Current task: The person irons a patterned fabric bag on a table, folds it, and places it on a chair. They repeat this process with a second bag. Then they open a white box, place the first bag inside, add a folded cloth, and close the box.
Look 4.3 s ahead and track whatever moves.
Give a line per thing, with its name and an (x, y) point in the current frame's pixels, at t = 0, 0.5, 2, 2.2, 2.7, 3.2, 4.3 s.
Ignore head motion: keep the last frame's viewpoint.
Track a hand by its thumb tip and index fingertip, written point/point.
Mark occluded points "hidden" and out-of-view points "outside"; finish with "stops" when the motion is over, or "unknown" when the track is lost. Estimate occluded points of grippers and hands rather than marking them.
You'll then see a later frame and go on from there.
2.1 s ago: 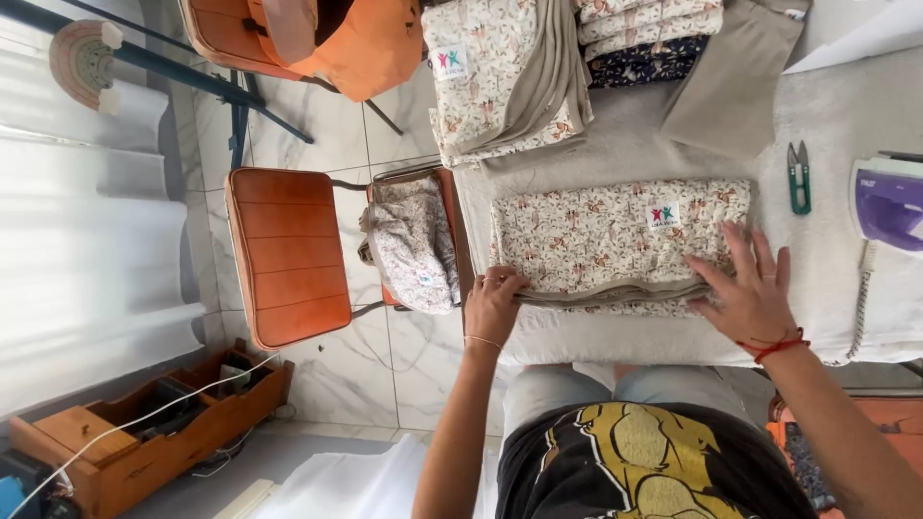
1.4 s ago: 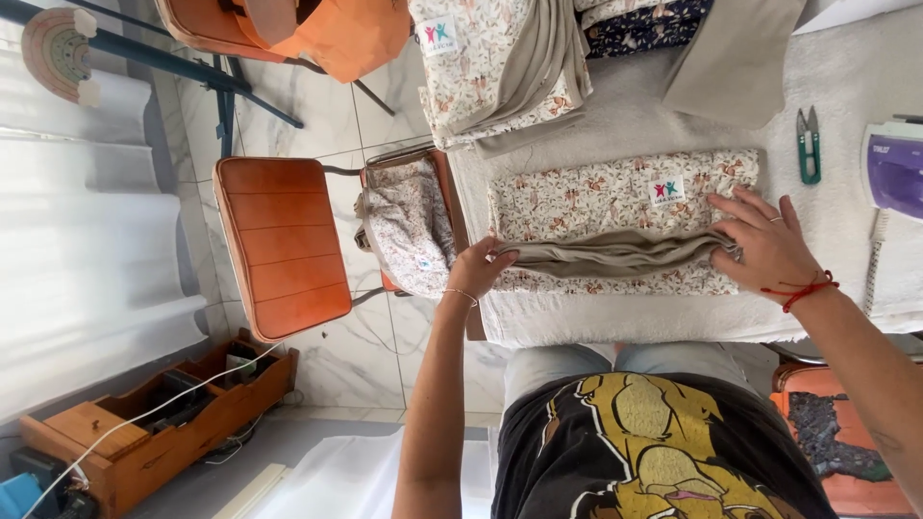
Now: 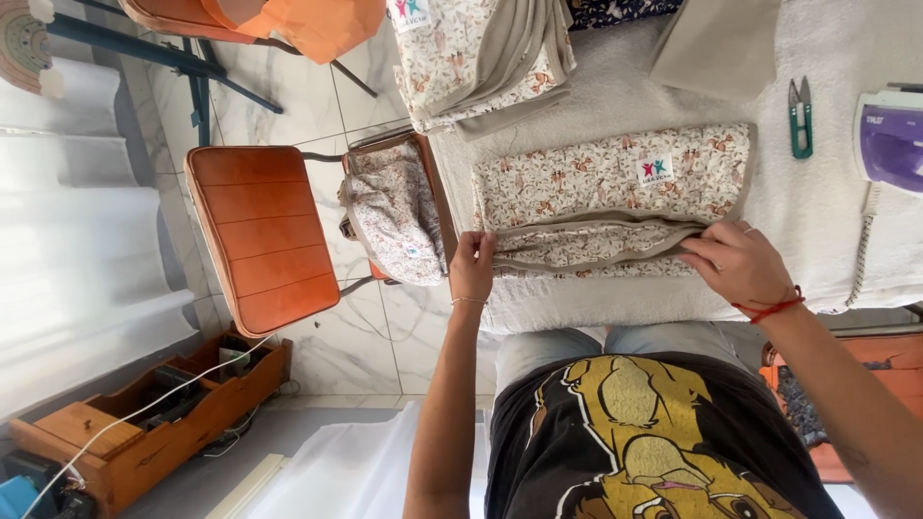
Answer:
green thread snips: (800, 120) (804, 112) (667, 261) (664, 258) (680, 261) (669, 260) (736, 239)
left hand: (490, 234)/(489, 248) (617, 254)/(615, 243) (633, 245)/(634, 246) (632, 244)/(629, 245) (631, 251)/(631, 252) (627, 246)/(628, 247) (607, 258)/(618, 259)
right hand: (682, 260)/(682, 245) (779, 150)/(775, 134) (656, 266)/(676, 269) (654, 269)/(676, 265) (673, 266)/(688, 273) (655, 262)/(674, 278) (710, 232)/(723, 235)

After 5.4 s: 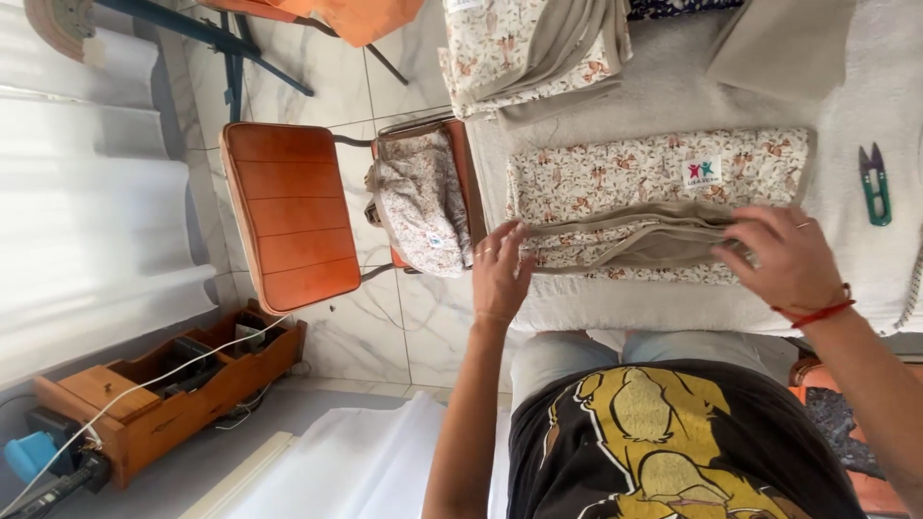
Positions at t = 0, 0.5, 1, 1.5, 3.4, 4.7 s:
floral cloth with beige trim: (653, 206) (649, 204) (652, 204) (650, 203) (647, 217) (631, 207)
purple and white iron: outside outside outside outside hidden (564, 227)
left hand: (533, 254)/(528, 227) (519, 243)/(529, 241) (512, 290)/(527, 263) (515, 244)/(515, 238) (527, 251)/(502, 256) (499, 273)/(487, 270)
right hand: (712, 254)/(730, 234) (718, 250)/(733, 231) (727, 250)/(714, 237) (710, 267)/(707, 247) unknown

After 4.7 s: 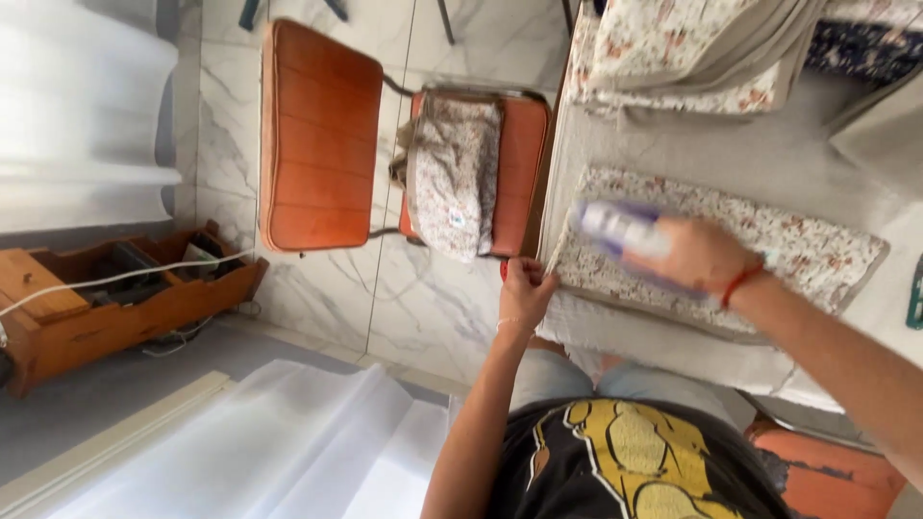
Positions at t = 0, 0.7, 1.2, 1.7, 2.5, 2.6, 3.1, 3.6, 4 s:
floral cloth with beige trim: (721, 245) (702, 251) (737, 258) (793, 219) (765, 201) (777, 203) (796, 201) (809, 206) (810, 202)
purple and white iron: (642, 245) (849, 283) outside (880, 381) (681, 271) (683, 285) (704, 261) (912, 334) outside
left hand: (555, 273)/(538, 266) (566, 268)/(552, 263) (628, 278)/(614, 284) (716, 122)/(750, 126) (688, 97)/(710, 115) (691, 91)/(711, 112) (696, 88)/(721, 106) (688, 104)/(700, 122) (688, 96)/(706, 118)
right hand: (626, 248)/(653, 233) (843, 268)/(869, 295) outside (845, 386)/(872, 371) (639, 285)/(653, 264) (634, 309)/(655, 285) (629, 277)/(663, 271) (843, 308)/(846, 334) (865, 298)/(859, 314)

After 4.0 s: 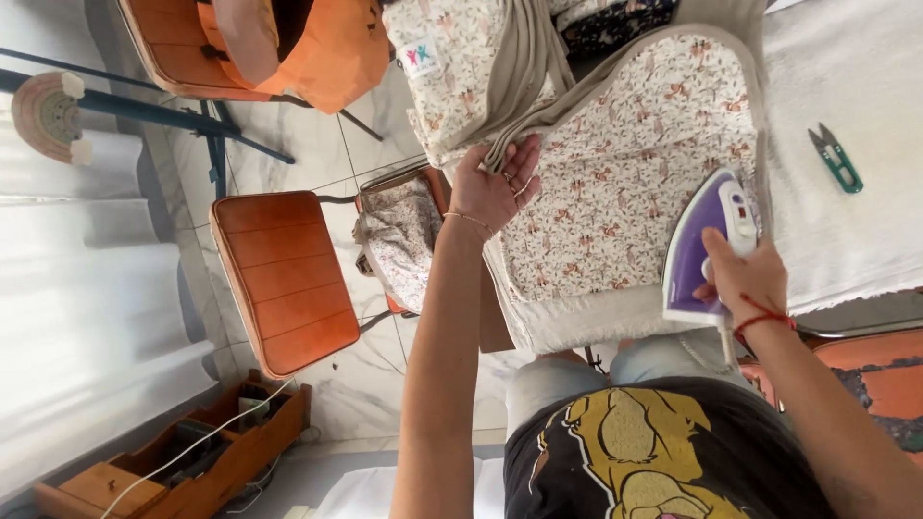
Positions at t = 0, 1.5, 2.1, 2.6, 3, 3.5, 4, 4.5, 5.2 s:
floral cloth with beige trim: (635, 173) (634, 233) (632, 224) (645, 212) (625, 225) (623, 228) (628, 226) (619, 228) (633, 227)
purple and white iron: (711, 249) outside (891, 216) (891, 216) (891, 216) (829, 240) (550, 282) (524, 304) (486, 274)
left hand: (491, 145)/(508, 156) (538, 303)/(528, 300) (509, 277)/(493, 261) (506, 240)/(490, 231) (501, 319)/(511, 322) (520, 312)/(507, 314) (510, 319)/(506, 323) (505, 325)/(504, 329) (417, 247)/(422, 235)
right hand: (705, 232)/(720, 243) (881, 189)/(904, 185) (748, 193)/(791, 162) (768, 173)/(806, 135) (809, 275)/(810, 287) (810, 237)/(832, 191) (570, 304)/(549, 265) (570, 322)/(537, 293) (515, 288)/(501, 248)

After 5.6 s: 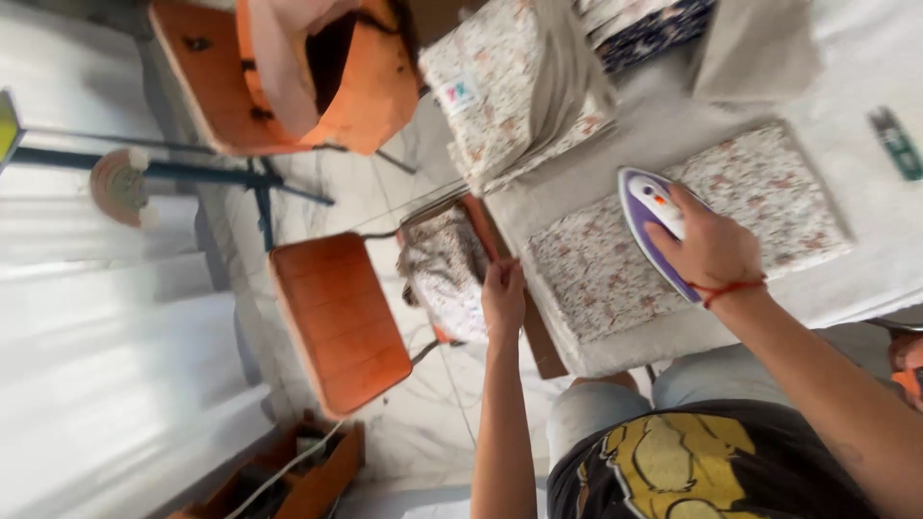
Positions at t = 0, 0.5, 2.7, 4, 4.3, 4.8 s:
floral cloth with beige trim: (685, 231) (685, 231) (569, 90) (511, 102) stops
purple and white iron: (666, 231) (855, 229) hidden hidden hidden hidden
left hand: (515, 272)/(515, 271) (608, 320)/(585, 337) (491, 176)/(449, 159) (462, 347)/(457, 340) (460, 346)/(458, 338) (442, 300)/(430, 300)
right hand: (649, 226)/(668, 189) (790, 223)/(822, 197) (706, 147)/(672, 113) unknown

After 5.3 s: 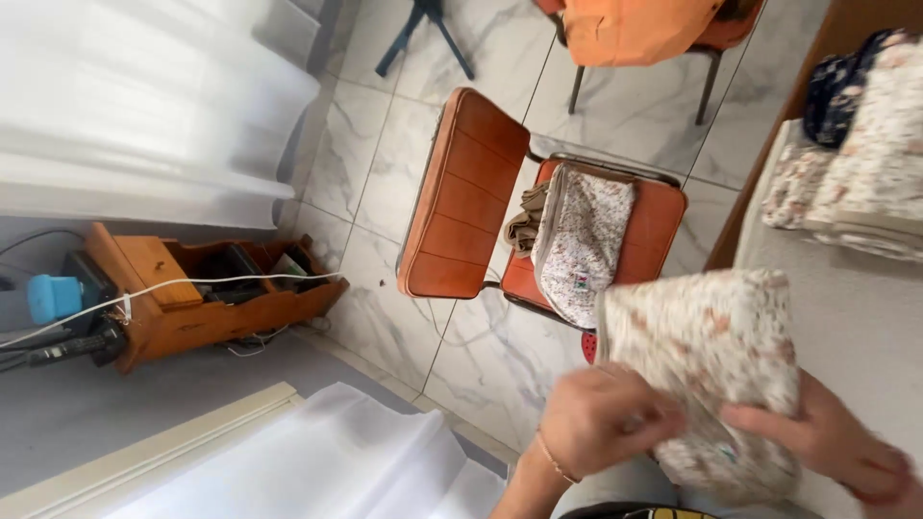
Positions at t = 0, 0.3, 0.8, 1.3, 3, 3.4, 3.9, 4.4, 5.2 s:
floral cloth with beige trim: (702, 378) outside outside outside (898, 426) (889, 418) (893, 419) (900, 419) (868, 416)
purple and white iron: hidden hidden hidden outside outside outside outside (906, 376) outside
left hand: (689, 447)/(671, 406) outside (781, 420)/(769, 375) (795, 439)/(747, 414) (709, 486)/(691, 467) (685, 475)/(674, 445) (680, 472)/(681, 462) (677, 470)/(683, 467) (664, 471)/(665, 462)
right hand: (722, 409)/(713, 363) outside/(903, 460) outside outside outside outside outside (879, 371)/(878, 344) outside

